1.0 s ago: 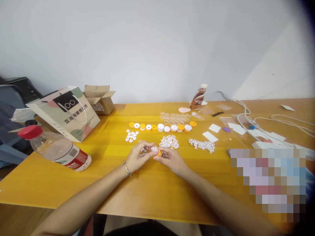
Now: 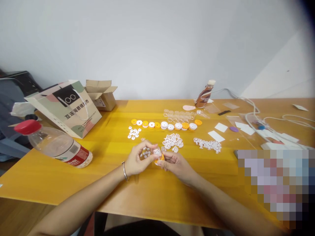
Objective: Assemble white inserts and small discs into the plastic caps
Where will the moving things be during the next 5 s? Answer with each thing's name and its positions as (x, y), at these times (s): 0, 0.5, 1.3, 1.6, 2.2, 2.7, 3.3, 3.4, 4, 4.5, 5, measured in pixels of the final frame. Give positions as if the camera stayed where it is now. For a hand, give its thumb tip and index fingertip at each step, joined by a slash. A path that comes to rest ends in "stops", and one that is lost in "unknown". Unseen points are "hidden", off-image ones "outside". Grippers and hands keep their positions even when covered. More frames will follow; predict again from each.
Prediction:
left hand: (157, 155)/(156, 149) (156, 152)/(159, 145) (156, 153)/(160, 146) (158, 152)/(153, 154) (158, 156)/(156, 152) (155, 156)/(161, 145) (157, 155)/(157, 148) (157, 155)/(157, 147) (159, 157)/(162, 147) (155, 156)/(163, 147) (155, 152)/(154, 136)

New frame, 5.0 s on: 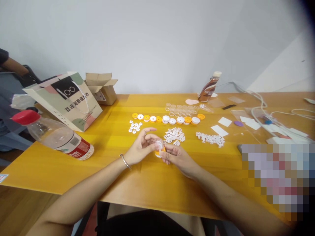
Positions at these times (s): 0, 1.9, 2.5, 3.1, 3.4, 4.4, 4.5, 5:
orange cap with patterned white insert: (159, 150) (197, 120) (211, 119) (225, 118) stops
clear plastic dome cover: (159, 146) (200, 117) (214, 116) (227, 116) stops
left hand: (157, 145)/(156, 129) (128, 123)/(132, 115) (128, 124)/(132, 119) (129, 123)/(131, 121) (130, 124)/(133, 121) (162, 157)/(159, 155) (163, 159)/(160, 154) (132, 116)/(132, 111)
right hand: (160, 153)/(159, 154) (194, 121)/(193, 117) unknown

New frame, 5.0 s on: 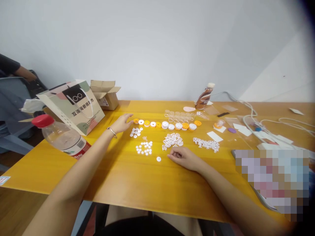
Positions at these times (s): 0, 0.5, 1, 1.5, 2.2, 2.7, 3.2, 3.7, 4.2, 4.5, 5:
flat orange round cap: (136, 121) (136, 121) (156, 150) (159, 158) stops
left hand: (133, 121)/(133, 116) (137, 123)/(136, 120) (157, 155)/(158, 146) (161, 167)/(163, 155) (143, 139)/(144, 139) (144, 139)/(144, 140) (144, 138)/(142, 139) (150, 143)/(150, 145) (158, 154)/(157, 156) (159, 153)/(159, 156) (158, 157)/(161, 155)
right hand: (169, 155)/(173, 160) (170, 155)/(174, 159) (170, 154)/(173, 158) (169, 154)/(173, 158) (170, 155)/(173, 159) (170, 154)/(172, 159) (170, 154)/(172, 159) (165, 152)/(165, 153) (160, 154)/(161, 156) stops

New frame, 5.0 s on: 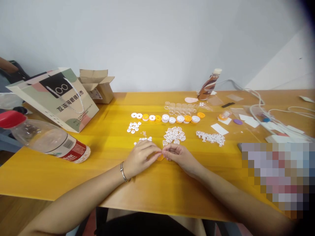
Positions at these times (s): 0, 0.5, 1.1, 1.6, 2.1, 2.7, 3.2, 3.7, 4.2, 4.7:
flat orange round cap: (160, 157) (160, 156) (161, 155) (162, 153) (161, 154) (161, 153) (162, 154) (163, 151) (164, 146) (165, 145)
left hand: (159, 155)/(162, 152) (158, 155)/(159, 155) (159, 155)/(160, 154) (157, 155)/(162, 154) (156, 158)/(161, 154) (158, 158)/(158, 156) (160, 153)/(159, 153) (161, 153)/(162, 151) (148, 140)/(150, 137) (135, 143)/(136, 143)
right hand: (163, 152)/(163, 153) (164, 163)/(162, 147) (163, 159)/(161, 150) (164, 157)/(160, 152) (164, 158)/(161, 155) (165, 158)/(161, 158) (164, 158)/(162, 157) (164, 155)/(164, 148) (166, 149)/(166, 144) (166, 149)/(167, 143)

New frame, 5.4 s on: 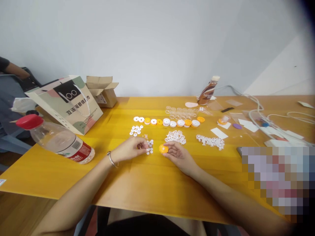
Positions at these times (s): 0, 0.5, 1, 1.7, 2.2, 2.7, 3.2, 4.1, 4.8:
flat orange round cap: (164, 149) (164, 150) (164, 151) (163, 151) (169, 146) (169, 148) (164, 150) (162, 155) (161, 156)
small white button disc: (149, 149) (162, 151) (162, 152) (162, 152) (169, 149) (169, 150) (164, 152) (161, 157) (161, 159)
small white button disc: hidden hidden hidden hidden (143, 142) (143, 142) (158, 148) (161, 153) (161, 153)
left hand: (148, 150)/(148, 151) (161, 151)/(162, 151) (161, 152)/(161, 153) (162, 153)/(159, 148) (142, 139)/(144, 138) (143, 142)/(142, 142) (157, 148)/(158, 148) (161, 152)/(161, 152) (162, 153)/(159, 148)
right hand: (165, 154)/(165, 147) (164, 155)/(163, 148) (164, 155)/(163, 149) (164, 155)/(163, 149) (169, 148)/(171, 143) (168, 149)/(169, 145) (165, 153)/(166, 147) (162, 157)/(163, 151) (162, 158)/(162, 153)

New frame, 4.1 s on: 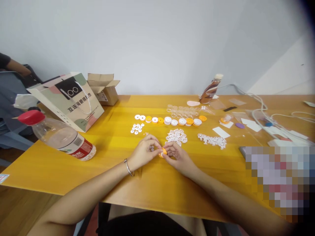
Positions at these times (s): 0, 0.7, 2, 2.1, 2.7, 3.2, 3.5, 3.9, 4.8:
flat orange round cap: (163, 153) (162, 154) (168, 147) (167, 148) (168, 147) (168, 149) (168, 149) (168, 151) (167, 152)
small white button disc: (162, 155) (162, 157) (168, 150) (167, 151) (168, 149) hidden hidden hidden hidden
small white button disc: (162, 151) (162, 151) (168, 145) (167, 146) (169, 145) hidden hidden hidden hidden
white round plastic cap: (168, 119) (168, 119) (169, 121) (163, 130) (159, 141) (164, 149) (164, 149) (164, 150) (165, 152)
left hand: (162, 150)/(162, 150) (164, 151)/(160, 146) (169, 120)/(169, 115) (161, 127)/(164, 123) (158, 145)/(160, 136) (166, 154)/(165, 144) (167, 155)/(165, 146) (167, 156)/(165, 146) (168, 158)/(167, 147)
right hand: (163, 155)/(164, 149) (163, 156)/(164, 151) (169, 154)/(168, 144) (168, 154)/(167, 144) (168, 152)/(169, 143) (167, 154)/(168, 146) (167, 155)/(167, 146) stops

